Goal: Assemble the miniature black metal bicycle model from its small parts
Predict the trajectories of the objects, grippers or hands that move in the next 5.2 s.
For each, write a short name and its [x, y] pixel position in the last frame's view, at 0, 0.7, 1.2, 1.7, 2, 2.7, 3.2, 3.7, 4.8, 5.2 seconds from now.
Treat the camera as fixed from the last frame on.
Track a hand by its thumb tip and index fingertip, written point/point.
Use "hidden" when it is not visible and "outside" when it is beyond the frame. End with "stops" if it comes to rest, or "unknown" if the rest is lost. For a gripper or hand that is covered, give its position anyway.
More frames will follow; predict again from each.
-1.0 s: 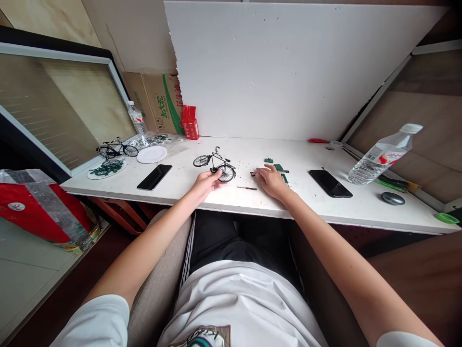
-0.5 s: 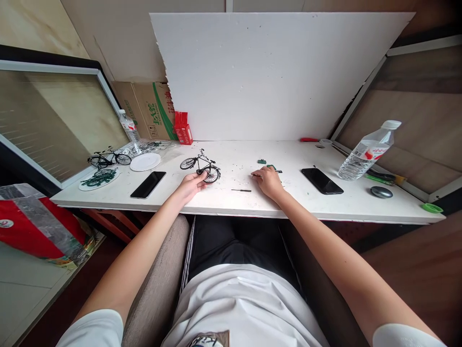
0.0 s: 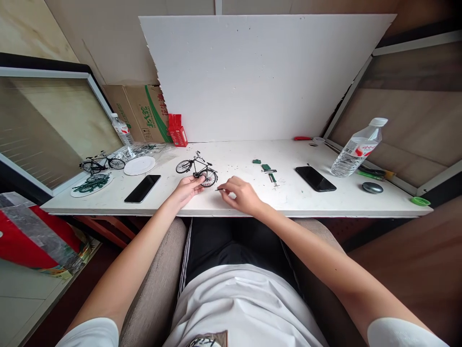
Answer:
miniature black bicycle model: [197, 169] [199, 169] [201, 171] [205, 171] stops
left hand: [206, 178]/[205, 178] [207, 179]/[207, 179] [208, 178]/[209, 179] [213, 179]/[214, 181] [214, 180]/[214, 182] [215, 182]/[214, 183] stops
right hand: [222, 191]/[217, 191] [222, 191]/[216, 190] [225, 186]/[221, 185] [224, 189]/[222, 188] [227, 190]/[226, 192] [232, 191]/[231, 194] [228, 192]/[228, 194] stops

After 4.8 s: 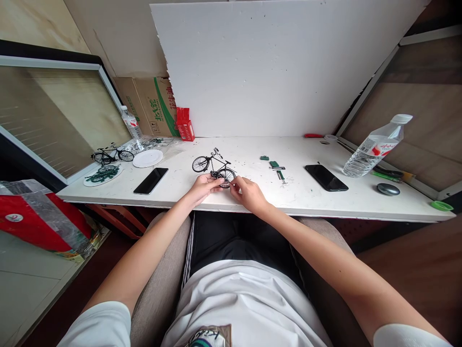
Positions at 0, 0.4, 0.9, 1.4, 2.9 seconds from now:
right hand: [232, 185]/[233, 188] [232, 186]/[233, 188] [230, 189]/[230, 189] [254, 174]/[253, 166] [245, 180]/[245, 181]

